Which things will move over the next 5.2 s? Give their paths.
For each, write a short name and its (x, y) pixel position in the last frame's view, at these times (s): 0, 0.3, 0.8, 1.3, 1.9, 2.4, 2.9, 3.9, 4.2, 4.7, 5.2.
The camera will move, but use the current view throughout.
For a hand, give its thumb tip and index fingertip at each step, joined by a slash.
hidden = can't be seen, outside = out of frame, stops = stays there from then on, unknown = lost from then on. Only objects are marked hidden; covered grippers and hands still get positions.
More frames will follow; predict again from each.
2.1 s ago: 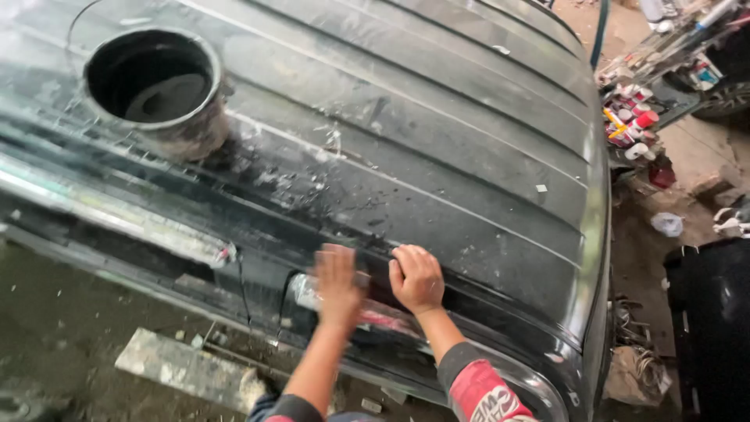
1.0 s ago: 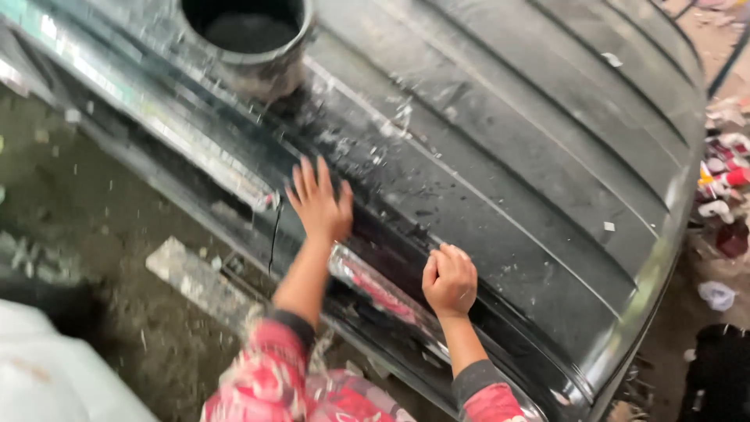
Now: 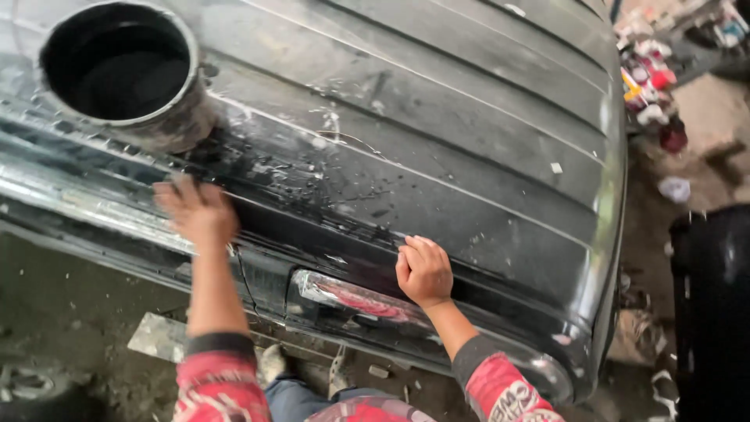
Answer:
left hand: (210, 187)/(179, 175) (311, 237)/(275, 216) (300, 228)/(259, 214) (303, 227)/(275, 203) (257, 212)/(235, 180) (257, 205)/(232, 183) (228, 197)/(198, 182) (252, 196)/(215, 180) (290, 221)/(254, 207) (268, 212)/(238, 197) (276, 227)/(258, 207)
right hand: (403, 253)/(403, 248) (400, 245)/(403, 247) (403, 250)/(406, 251) (404, 248)/(407, 249) (410, 248)/(412, 250) (408, 250)/(412, 251) (410, 253)/(413, 254) (414, 249)/(416, 248) stops

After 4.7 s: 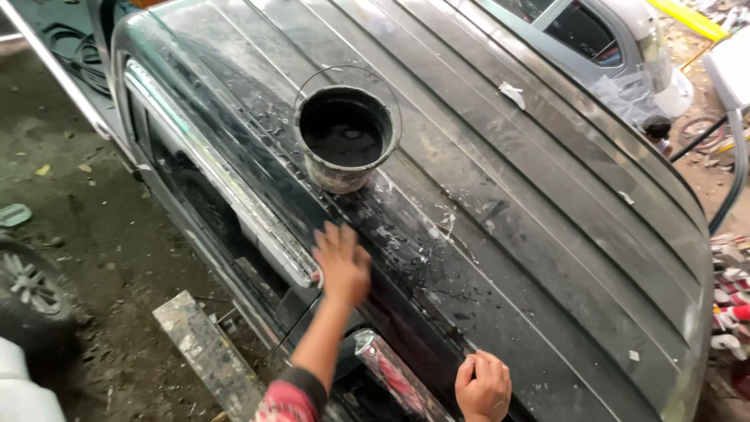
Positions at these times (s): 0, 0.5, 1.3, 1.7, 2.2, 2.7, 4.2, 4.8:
small gray-green piece of sandpaper: hidden hidden hidden (355, 253) (374, 277) (393, 300) hidden hidden
left hand: (363, 250)/(349, 227) (361, 265)/(358, 243) (325, 213)/(301, 196) (365, 253)/(341, 228) (385, 296)/(378, 263) (393, 320)/(389, 284) (391, 299)/(376, 269) (392, 301)/(361, 274)
right hand: (471, 356)/(472, 356) (470, 354)/(472, 354) (470, 349)/(470, 349) (469, 347)/(470, 350) (465, 347)/(464, 351) (453, 345)/(455, 348) (455, 339)/(458, 350) (456, 346)/(457, 356)

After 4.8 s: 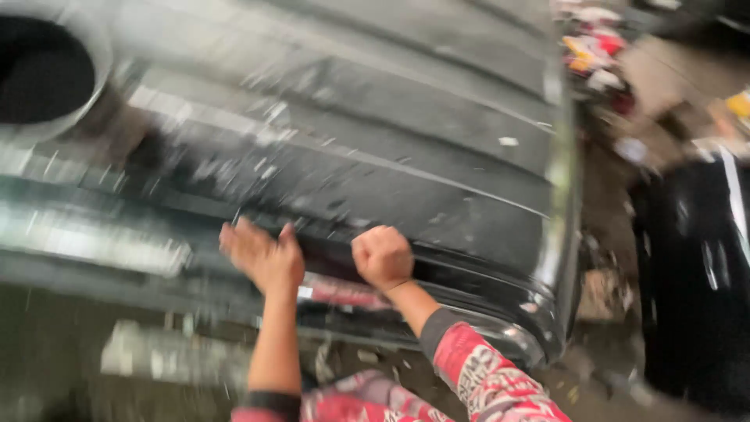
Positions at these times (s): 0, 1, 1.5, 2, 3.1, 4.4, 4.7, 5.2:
small gray-green piece of sandpaper: hidden (275, 238) (289, 223) (243, 220) hidden hidden hidden (195, 208)
left hand: (286, 229)/(238, 222) (263, 248)/(250, 218) (291, 234)/(279, 199) (239, 219)/(226, 184) (124, 163)/(77, 146) (200, 212)/(182, 182) (178, 214)/(172, 176) (194, 212)/(186, 179)
right hand: (359, 238)/(364, 246) (375, 234)/(379, 240) (326, 188)/(325, 190) (312, 194)/(315, 197) (323, 200)/(328, 204) (321, 205)/(326, 210) (313, 193)/(316, 201) (270, 194)/(278, 204)

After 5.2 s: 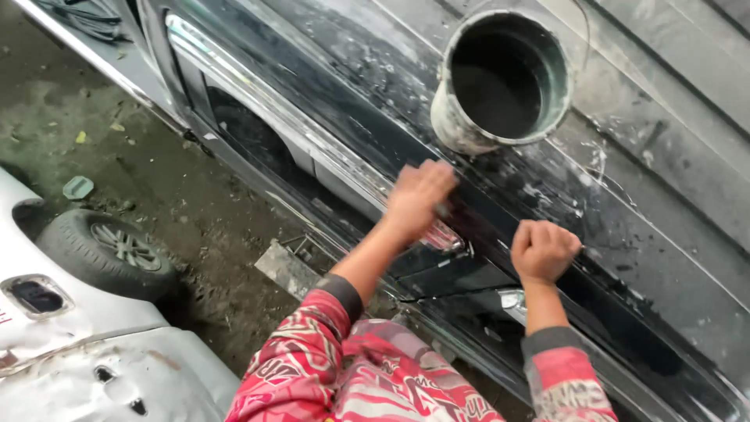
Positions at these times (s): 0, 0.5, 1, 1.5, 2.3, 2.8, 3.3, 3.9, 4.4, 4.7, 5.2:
small gray-green piece of sandpaper: (443, 204) (479, 238) hidden hidden hidden hidden hidden (317, 72) (272, 36) (324, 84) (307, 86)
left hand: (437, 205)/(452, 177) (483, 240)/(490, 210) (427, 189)/(439, 161) (388, 149)/(382, 115) (356, 99)/(319, 78) (356, 120)/(338, 86) (359, 129)/(350, 101) (335, 86)/(309, 64) (284, 65)/(267, 33) (306, 102)/(314, 68) (293, 113)/(301, 74)
right hand: (528, 225)/(529, 236) (528, 219)/(526, 230) (527, 221)/(527, 231) (527, 220)/(526, 231) (527, 218)/(526, 227) (525, 218)/(524, 228) (515, 221)/(514, 232) (519, 220)/(517, 231) (517, 208)/(515, 221) (475, 170)/(476, 186) (472, 163)/(473, 182)

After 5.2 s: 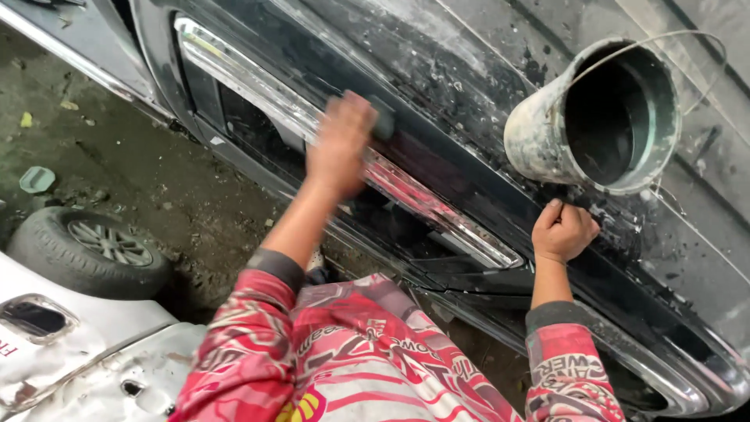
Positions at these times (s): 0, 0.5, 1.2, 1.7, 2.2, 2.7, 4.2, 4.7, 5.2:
small gray-green piece of sandpaper: (376, 121) (386, 134) (328, 63) (315, 47) (272, 24) (283, 43) hidden (489, 206) (488, 207)
left hand: (360, 151)/(369, 108) (363, 144)/(387, 108) (342, 82)/(316, 48) (338, 59)/(297, 30) (303, 40)/(257, 18) (312, 62)/(278, 25) (469, 234)/(487, 202) stops
right hand: (557, 199)/(555, 216) (559, 200)/(556, 219) (558, 204)/(553, 224) (555, 206)/(550, 227) (556, 204)/(550, 226) (557, 204)/(550, 226) (447, 214)/(456, 207) (445, 214)/(457, 203) (437, 214)/(457, 206)

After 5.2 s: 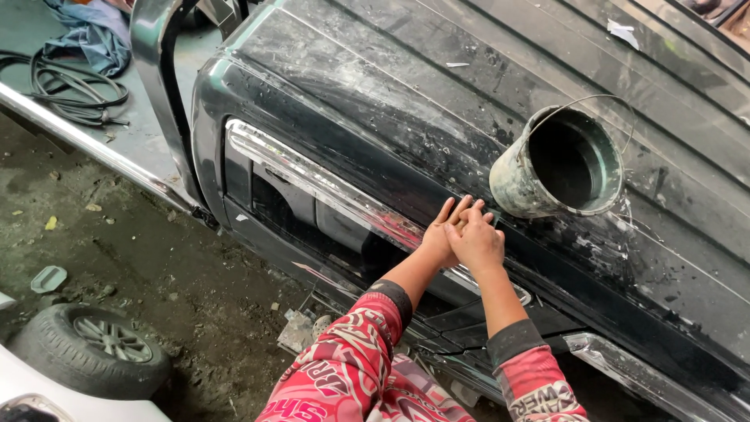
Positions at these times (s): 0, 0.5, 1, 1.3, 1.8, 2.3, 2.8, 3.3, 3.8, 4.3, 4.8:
right hand: (446, 226)/(462, 219) (449, 226)/(458, 224) (447, 227)/(457, 226) (445, 227)/(468, 212) (447, 228)/(465, 218) (441, 233)/(448, 232) (442, 234)/(450, 234) (440, 233)/(449, 234) (442, 233)/(452, 232) (441, 232)/(458, 226) (440, 233)/(451, 231)

